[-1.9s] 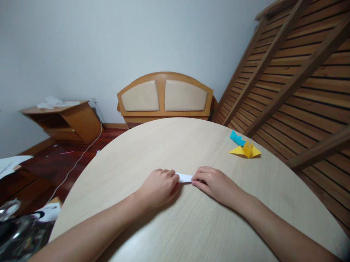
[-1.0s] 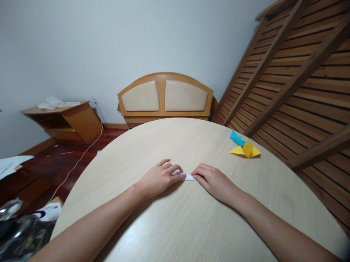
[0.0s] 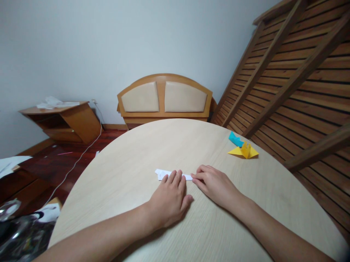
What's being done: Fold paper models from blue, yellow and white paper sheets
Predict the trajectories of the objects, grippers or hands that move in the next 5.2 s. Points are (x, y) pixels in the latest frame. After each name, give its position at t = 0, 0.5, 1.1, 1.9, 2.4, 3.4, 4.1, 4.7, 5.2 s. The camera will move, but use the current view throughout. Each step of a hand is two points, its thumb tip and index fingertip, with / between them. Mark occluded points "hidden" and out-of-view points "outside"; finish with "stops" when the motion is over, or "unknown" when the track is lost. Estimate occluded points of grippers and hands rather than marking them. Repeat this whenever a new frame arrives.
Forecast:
white paper sheet: (184, 177) (184, 180) (176, 178) (163, 176) (156, 175) (153, 175) (150, 173) (150, 174) (170, 173)
left hand: (191, 195)/(186, 180) (180, 182)/(184, 180) (181, 180)/(182, 181) (178, 179)/(181, 181) (181, 179)/(183, 181) (180, 178)/(181, 179) (180, 180)/(183, 182) (182, 179)/(183, 182) (178, 175)/(181, 175)
right hand: (194, 179)/(192, 180) (197, 183)/(197, 181) (191, 183)/(188, 181) (192, 178)/(190, 180) (190, 180)/(187, 180) (191, 176)/(192, 179) (191, 179)/(189, 179) (190, 179)/(188, 181) (199, 172)/(196, 174)

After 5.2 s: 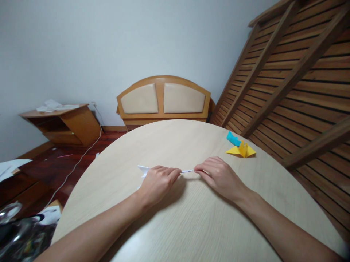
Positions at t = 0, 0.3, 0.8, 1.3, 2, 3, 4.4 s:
white paper sheet: (168, 172) (169, 175) (182, 171) (182, 171) (183, 170) (200, 155) (223, 147)
left hand: (177, 174)/(180, 175) (178, 178)/(180, 179) (178, 175)/(179, 170) (172, 173)/(176, 165) (181, 185)/(183, 177) (169, 169)/(171, 161) unknown
right hand: (196, 171)/(194, 173) (191, 178)/(189, 177) (198, 170)/(196, 170) (204, 164)/(202, 164) (194, 174)/(185, 164) (208, 162)/(201, 158) (192, 180)/(190, 163)

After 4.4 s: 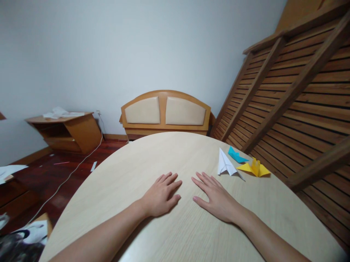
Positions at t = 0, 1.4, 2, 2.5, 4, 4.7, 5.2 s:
white paper sheet: (225, 164) (196, 173) (186, 187) (187, 196) (189, 201) (199, 216) (191, 208)
right hand: (194, 198)/(191, 178) (200, 185)/(195, 175) (192, 195)/(185, 184) (189, 209)/(181, 190) (200, 187)/(187, 180) (196, 182)/(194, 185) (208, 171)/(207, 172)

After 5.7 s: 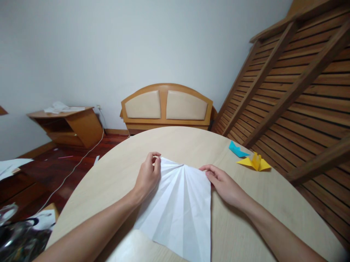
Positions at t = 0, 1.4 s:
left hand: (160, 158)/(161, 156) (191, 205)/(185, 178)
right hand: (203, 170)/(198, 172) (183, 205)/(177, 181)

